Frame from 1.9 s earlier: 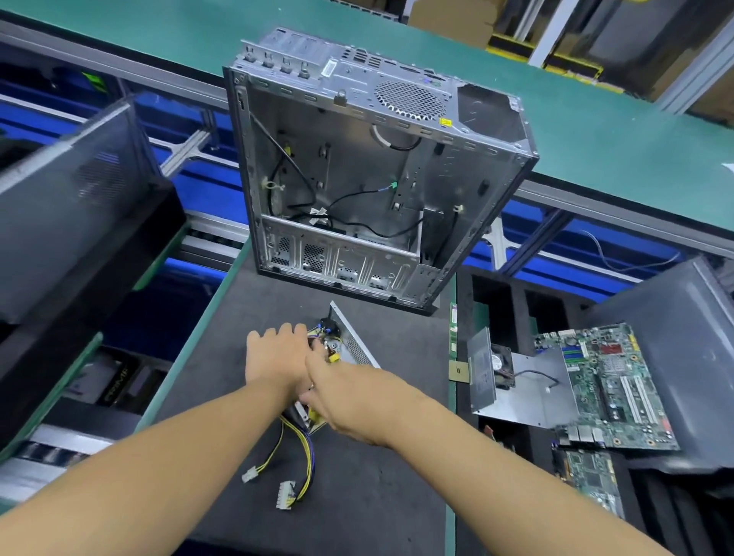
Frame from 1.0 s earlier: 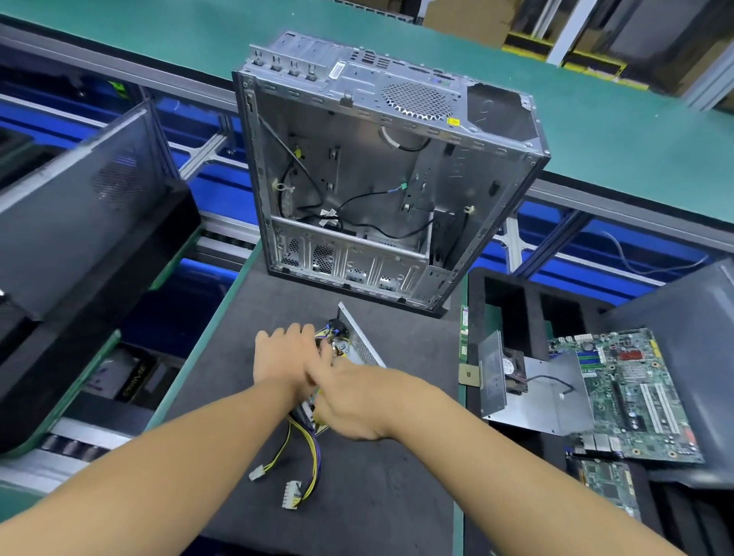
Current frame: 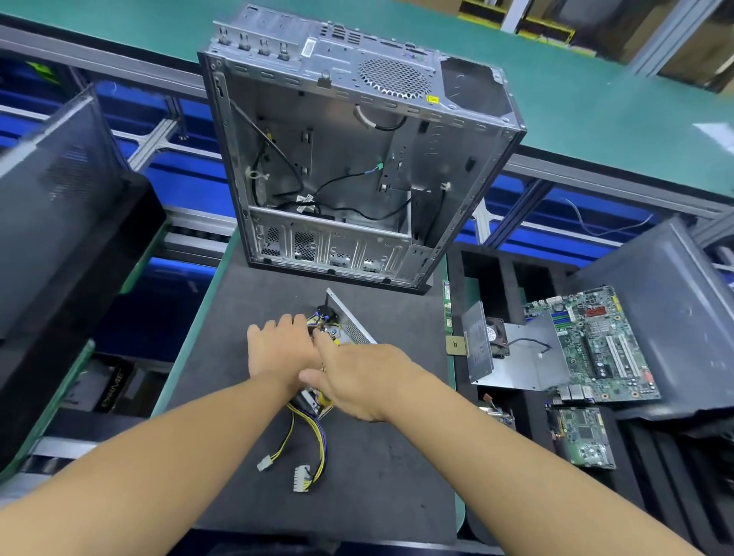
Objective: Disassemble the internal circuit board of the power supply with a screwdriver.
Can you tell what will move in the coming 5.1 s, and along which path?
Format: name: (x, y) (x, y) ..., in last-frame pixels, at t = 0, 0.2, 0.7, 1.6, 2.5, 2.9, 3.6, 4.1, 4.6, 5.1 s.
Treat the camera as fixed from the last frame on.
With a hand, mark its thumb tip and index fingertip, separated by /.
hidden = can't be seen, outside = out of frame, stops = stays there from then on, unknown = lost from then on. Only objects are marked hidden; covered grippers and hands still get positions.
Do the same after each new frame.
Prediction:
green and yellow screwdriver: (322, 398) (327, 395) (321, 397) (321, 391) (331, 385) (322, 399) (322, 402) (328, 397) stops
power supply circuit board with wires: (323, 342) (320, 359) (327, 345) (326, 359) (326, 363) (328, 361) (329, 352) (326, 355) (328, 361) (325, 356)
left hand: (310, 333)/(300, 331) (311, 334)/(298, 331) (315, 327)/(301, 334) (312, 332)/(300, 333) (312, 327)/(300, 337) (312, 327)/(300, 336) (313, 327)/(302, 336) (313, 325)/(301, 333) (313, 327)/(300, 335) (323, 341)/(313, 333)
right hand: (308, 370)/(325, 349) (321, 376)/(330, 356) (315, 377)/(317, 331) (314, 378)/(324, 365) (324, 380)/(341, 364) (312, 372)/(344, 349) (327, 405)/(325, 353) (326, 389)/(332, 354) (340, 386)/(342, 367) (334, 383)/(337, 364)

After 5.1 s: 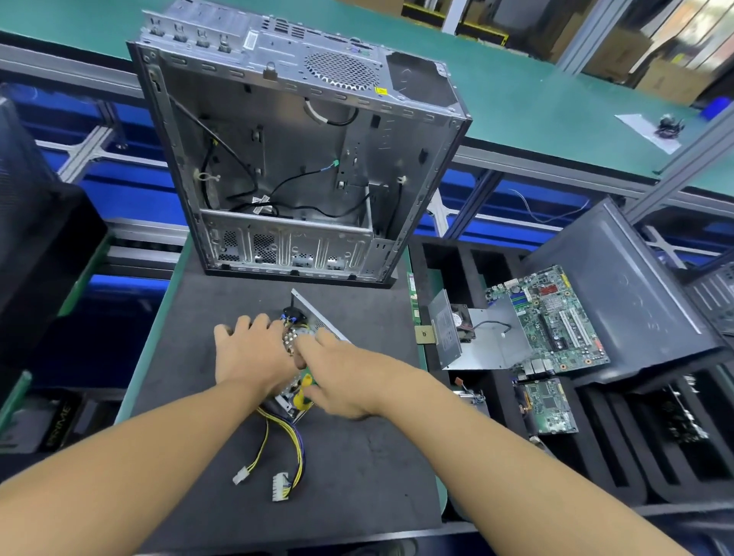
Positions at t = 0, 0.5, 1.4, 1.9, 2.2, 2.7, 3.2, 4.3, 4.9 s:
green and yellow screwdriver: (304, 392) (302, 381) (305, 394) (327, 384) (333, 387) (366, 408) (348, 405) stops
power supply circuit board with wires: (295, 358) (289, 363) (291, 357) (299, 361) (302, 361) (309, 365) stops
power supply metal housing: (312, 327) (308, 326) (314, 329) (312, 329) (313, 328) (308, 336) (305, 344) (301, 343) (299, 342)
left hand: (292, 343)/(280, 336) (286, 359)/(279, 341) (290, 360)/(284, 345) (318, 361)/(286, 343) (319, 357)/(285, 345) (323, 355)/(286, 344) (320, 347)/(280, 352) (319, 342)/(282, 360) (321, 350)/(283, 363)
right hand: (306, 383)/(308, 363) (298, 380)/(298, 350) (311, 395)/(308, 374) (327, 381)/(331, 367) (339, 383)/(334, 367) (339, 384)/(357, 381) (333, 407)/(336, 403) (334, 401)/(334, 399) (341, 408)/(337, 402)

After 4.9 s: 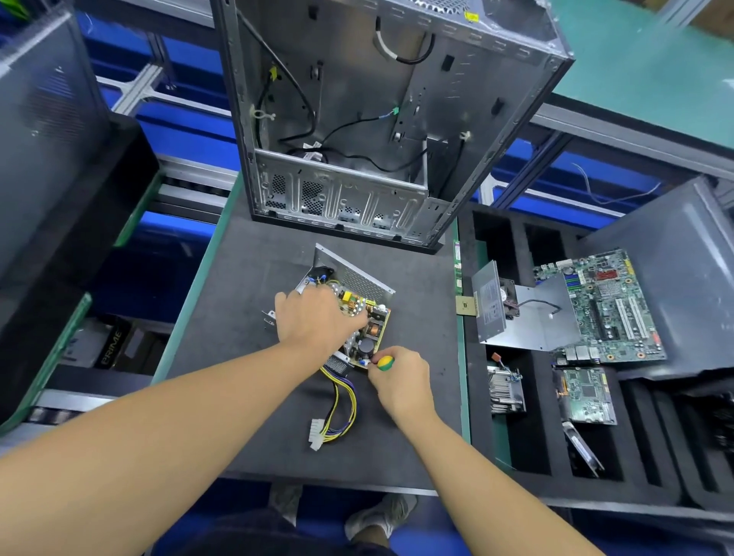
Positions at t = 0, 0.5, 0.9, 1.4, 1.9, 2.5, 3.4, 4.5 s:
green and yellow screwdriver: (384, 363) (374, 369) (409, 405) (381, 354) (384, 341) stops
power supply circuit board with wires: (350, 323) (348, 325) (347, 327) (349, 318) (352, 312) (350, 314) (347, 317) (388, 338)
left hand: (363, 307)/(325, 315) (362, 315)/(329, 310) (361, 312)/(329, 309) (357, 295)/(323, 309) (356, 286)/(323, 307) (357, 293)/(322, 306) (357, 302)/(321, 301) (407, 322)/(366, 325)
right hand: (376, 365)/(373, 360) (363, 373)/(368, 372) (382, 354)/(383, 351) (389, 339)/(385, 329) (374, 345)/(369, 352) (370, 354)/(366, 361) (369, 354)/(369, 359) (533, 428)/(532, 432)

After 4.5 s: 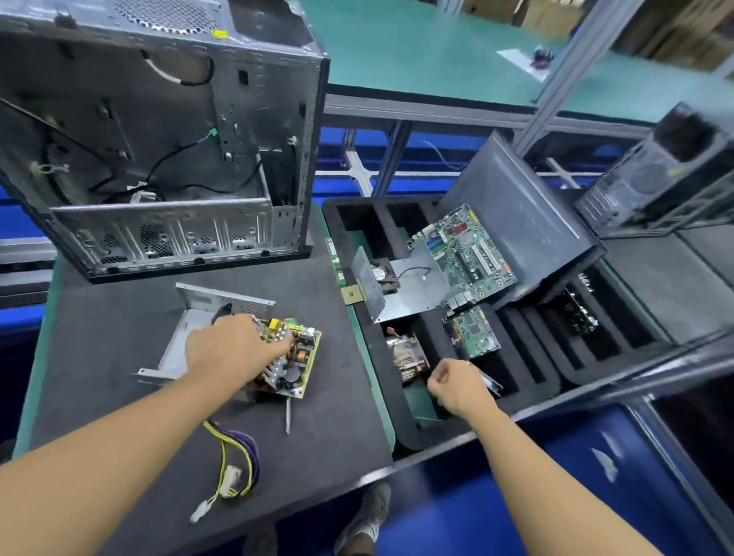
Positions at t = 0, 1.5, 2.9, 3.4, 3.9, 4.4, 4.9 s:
power supply circuit board with wires: (275, 353) (246, 343) (295, 358) (294, 352) stops
power supply metal housing: (201, 332) (201, 332) (212, 349) stops
left hand: (289, 331)/(249, 349) (244, 330)/(232, 339) (247, 377)/(255, 361) (244, 375)/(249, 359) (239, 375)/(248, 365) (240, 372)/(248, 369) (249, 378)/(243, 363)
right hand: (433, 380)/(434, 383) (240, 380)/(249, 332) (320, 380)/(325, 358) (315, 379)/(321, 357) (311, 384)/(319, 361) stops

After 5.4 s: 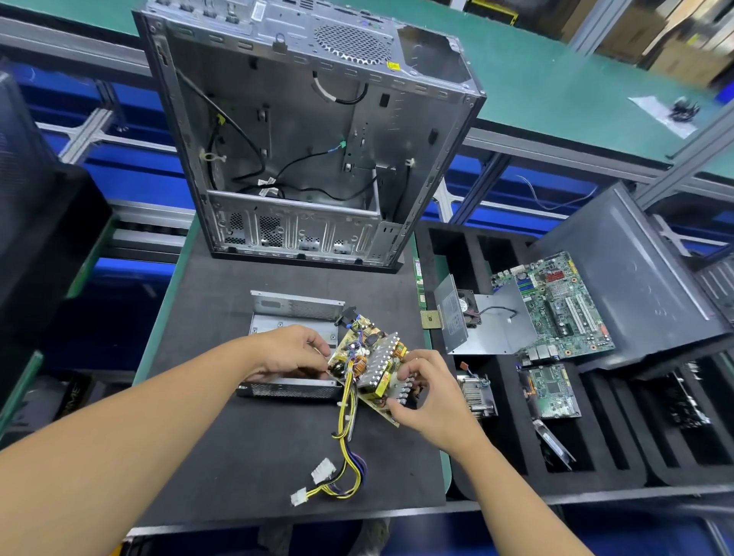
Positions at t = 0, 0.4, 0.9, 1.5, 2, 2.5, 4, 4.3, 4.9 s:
power supply circuit board with wires: (372, 367) (372, 365) (373, 366) (373, 367) (381, 382) (400, 404) (378, 355) (345, 356) (331, 353)
power supply metal housing: (294, 340) (294, 340) (292, 340) (292, 340) (292, 340) (292, 340) (297, 346) (293, 343) (276, 341)
left hand: (324, 369)/(327, 360) (324, 368)/(331, 369) (327, 372)/(335, 358) (326, 371)/(331, 367) (431, 346)/(446, 343) (519, 410)/(531, 419) (276, 325)/(260, 307) (277, 327)/(262, 299) (294, 324)/(285, 320)
right hand: (387, 403)/(399, 381) (387, 402)/(398, 381) (389, 403)/(401, 383) (389, 405)/(402, 385) (399, 410)/(413, 390) (434, 439)/(451, 404) (396, 380)/(399, 357) (366, 382)/(367, 358) (349, 375)/(347, 349)

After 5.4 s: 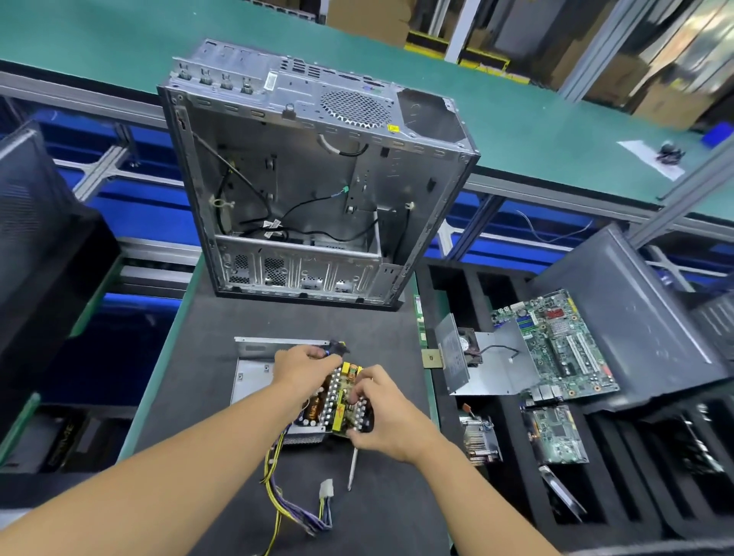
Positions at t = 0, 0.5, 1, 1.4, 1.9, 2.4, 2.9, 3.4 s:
green and yellow screwdriver: (353, 461) (353, 461) (353, 461) (353, 461) (349, 432) (463, 465) hidden hidden
power supply circuit board with wires: (329, 400) (290, 393) (282, 394) (302, 387) (303, 389) (309, 383) (302, 355) (302, 355)
power supply metal housing: (275, 384) (275, 384) (272, 398) (292, 390) (294, 391) (316, 401) (293, 425) hidden
left hand: (339, 357)/(328, 359) (265, 348)/(253, 365) (260, 374)/(248, 373) (284, 385)/(253, 355) (264, 364)/(272, 358) (313, 376)/(323, 358) outside outside
right hand: (349, 430)/(352, 401) (310, 423)/(308, 391) (290, 401)/(289, 378) (319, 409)/(331, 401) (380, 419)/(353, 389) (367, 370)/(376, 371) outside outside

